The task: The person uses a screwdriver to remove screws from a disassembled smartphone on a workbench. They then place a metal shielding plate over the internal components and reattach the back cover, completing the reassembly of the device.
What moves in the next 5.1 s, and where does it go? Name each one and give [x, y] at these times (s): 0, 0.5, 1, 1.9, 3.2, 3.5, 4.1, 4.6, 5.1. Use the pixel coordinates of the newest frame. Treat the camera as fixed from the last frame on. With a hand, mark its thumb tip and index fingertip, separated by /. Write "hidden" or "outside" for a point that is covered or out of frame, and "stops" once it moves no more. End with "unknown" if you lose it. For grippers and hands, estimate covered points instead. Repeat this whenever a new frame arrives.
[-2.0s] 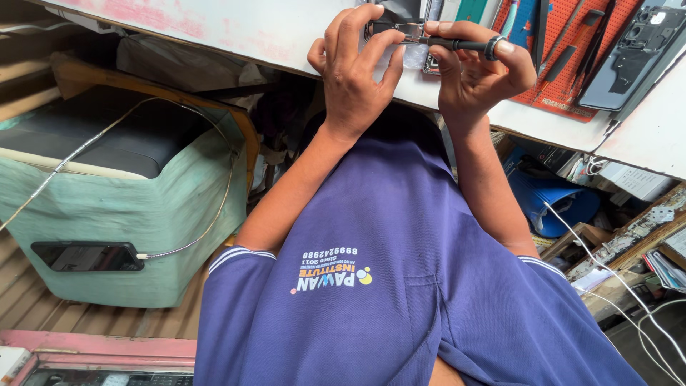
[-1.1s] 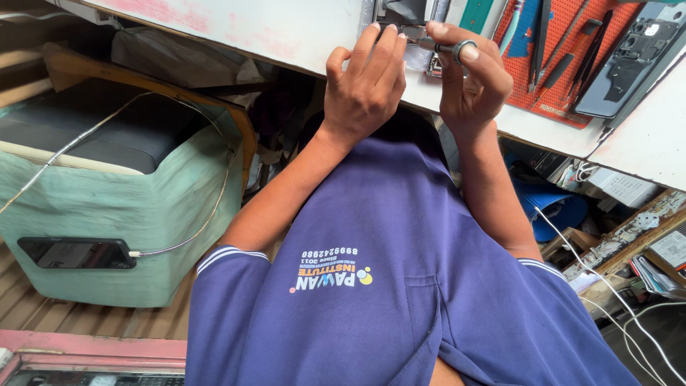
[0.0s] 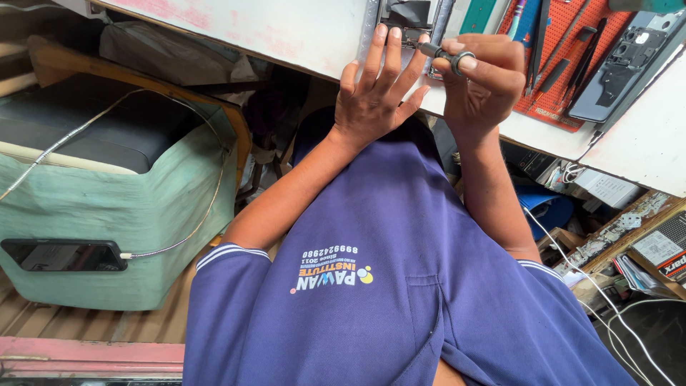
black precision screwdriver: [442, 55] [434, 57] [432, 50] [448, 31] [631, 85] [613, 75] [403, 1] [396, 6] outside
left hand: [423, 83]/[420, 42] [416, 80]/[416, 40] [418, 76]/[419, 35] [424, 62]/[428, 16] [428, 73]/[429, 26] [426, 72]/[427, 27] [424, 65]/[428, 19] [431, 56]/[431, 8] [425, 58]/[432, 7]
right hand: [437, 65]/[471, 60] [437, 65]/[467, 66] [432, 63]/[465, 62] [447, 36]/[482, 31] [623, 61]/[635, 64] [582, 58]/[587, 63] [398, 12]/outside [402, 8]/outside outside

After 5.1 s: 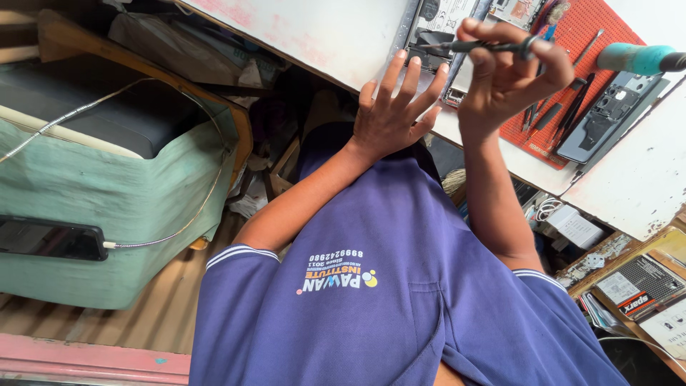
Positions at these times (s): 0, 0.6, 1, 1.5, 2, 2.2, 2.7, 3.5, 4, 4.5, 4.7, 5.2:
black precision screwdriver: [477, 46] [464, 49] [460, 48] [442, 48] [429, 53] [430, 58] [428, 56] [431, 58] [439, 54] [564, 124] [533, 121] [580, 118]
opened smartphone with exposed battery: [445, 17] [445, 17] [445, 17] [445, 17] [445, 17] [445, 17] [445, 17] [445, 17] [445, 17] [445, 17] [437, 19] [465, 8]
black tweezers: [533, 109] [533, 109] [533, 109] [533, 109] [533, 109] [533, 109] [533, 109] [533, 109] [533, 109] [533, 109] [533, 109] [607, 95]
left hand: [437, 100]/[449, 62] [442, 98]/[452, 58] [442, 96]/[452, 56] [436, 95]/[445, 60] [435, 96]/[436, 70] [431, 97]/[434, 74] [432, 97]/[433, 73] [429, 98]/[434, 67] [433, 97]/[440, 65] [433, 56]/[394, 0] [432, 61]/[398, 6] [451, 61]/[419, 15]
right hand: [479, 50]/[534, 42] [457, 51]/[506, 51] [452, 52]/[501, 52] [441, 61]/[472, 52] [423, 63]/[450, 57] [418, 64]/[453, 57] [411, 65]/[450, 58] [426, 59]/[453, 57] [433, 53]/[471, 50] [554, 111]/[573, 106] [516, 114]/[543, 107] [567, 116]/[592, 107]

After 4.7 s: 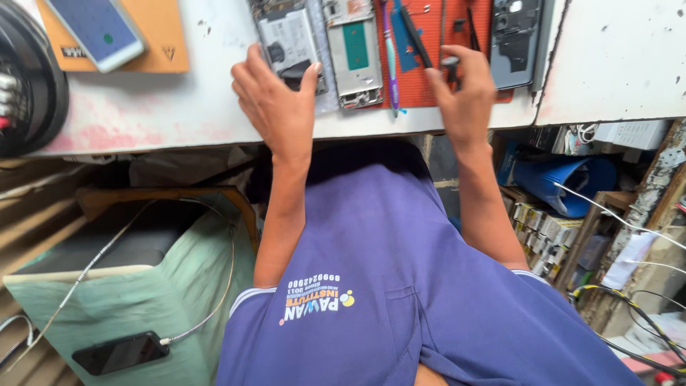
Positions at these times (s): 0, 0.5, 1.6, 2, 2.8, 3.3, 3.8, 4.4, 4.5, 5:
black precision screwdriver: [450, 66] [505, 35] [436, 40] [424, 69] [523, 72] [578, 49] [572, 48] [598, 53] [598, 54] [604, 57]
opened smartphone with exposed battery: [288, 35] [315, 10] [319, 32] [353, 31] [414, 15] [421, 21] stops
black tweezers: [416, 38] [509, 0] [458, 22] stops
flat blue pry tool: [404, 41] [404, 41] [401, 20] [420, 16] hidden hidden hidden hidden hidden hidden
left hand: [319, 68]/[255, 44] [342, 57]/[284, 39] [312, 60]/[298, 43] [343, 58]/[335, 39] [418, 41]/[386, 9] [442, 51]/[418, 9] [492, 71]/[487, 68] [496, 68]/[493, 69] [494, 71]/[491, 72] [498, 67]/[492, 66]
right hand: [432, 69]/[449, 48] [491, 41]/[509, 19] [430, 48]/[442, 44] [426, 77]/[430, 57] [514, 69]/[517, 58] [566, 54]/[622, 35] [555, 54]/[610, 36] [583, 54]/[639, 43] [584, 56]/[637, 46] [588, 59]/[645, 48]

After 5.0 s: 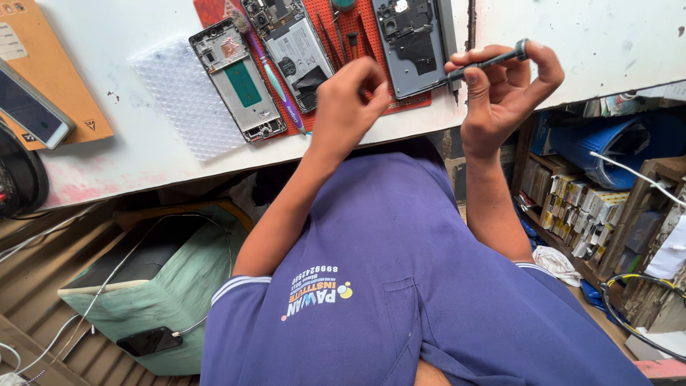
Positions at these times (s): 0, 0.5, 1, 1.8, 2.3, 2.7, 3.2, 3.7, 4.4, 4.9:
black precision screwdriver: [482, 64] [373, 102] [347, 117] [306, 94] [313, 101] [315, 104] [317, 105] [312, 111] stops
left hand: [383, 86]/[376, 86] [314, 133]/[307, 132] [307, 136]/[296, 134] [289, 112]/[279, 110] [288, 110]/[287, 94] [293, 113]/[295, 92] [294, 110]/[296, 94] [258, 113]/[245, 100] [297, 123]/[293, 99] [299, 123]/[294, 97]
right hand: [469, 67]/[523, 50] [368, 112]/[411, 79] [341, 134]/[381, 94] [315, 100]/[329, 79] [321, 105]/[328, 103] [322, 105]/[329, 104] [321, 107]/[332, 105] [317, 116]/[320, 112] stops

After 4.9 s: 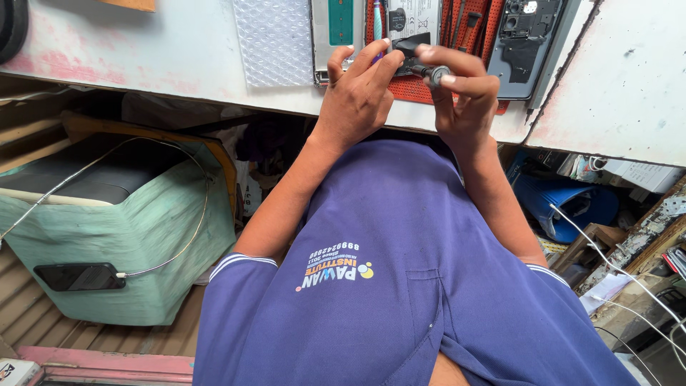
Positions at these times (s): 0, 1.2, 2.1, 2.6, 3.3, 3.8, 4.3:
black precision screwdriver: [428, 73] [581, 111] [526, 122] [494, 115] [494, 105] [487, 102] [487, 90]
left hand: [383, 84]/[399, 54] [480, 92]/[479, 89] [419, 109]/[408, 97] [408, 100]/[401, 92] [403, 93]/[395, 84] [400, 95]/[393, 87] [412, 94]/[405, 79]
right hand: [425, 80]/[451, 79] [591, 109]/[631, 119] [530, 126]/[579, 131] [495, 124]/[553, 127] [491, 114]/[553, 114] [483, 118]/[545, 105] [490, 98]/[544, 92]

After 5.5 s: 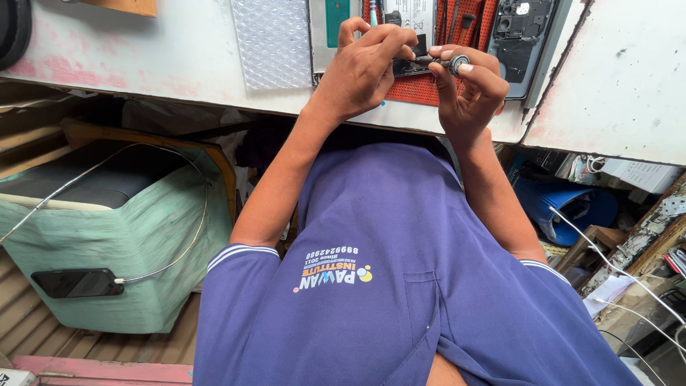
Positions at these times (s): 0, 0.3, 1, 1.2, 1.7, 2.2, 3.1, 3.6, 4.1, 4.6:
black precision screwdriver: [437, 61] [434, 61] [433, 66] [436, 63] [434, 64] [505, 51] [583, 89] [585, 82] [494, 100] [463, 97]
left hand: [386, 60]/[413, 38] [386, 59]/[405, 34] [309, 60]/[300, 48] [309, 60]/[301, 48] [309, 61]/[301, 49] [322, 61]/[316, 50] [504, 53]/[507, 43] [509, 56]/[515, 45] [400, 93]/[391, 81] [387, 91]/[381, 82]
right hand: [432, 69]/[466, 67] [429, 72]/[459, 65] [423, 73]/[455, 67] [429, 69]/[459, 60] [432, 63]/[455, 62] [525, 52]/[564, 48] [601, 89]/[633, 99] [609, 83]/[643, 92] [510, 105]/[552, 107] [471, 105]/[518, 103]

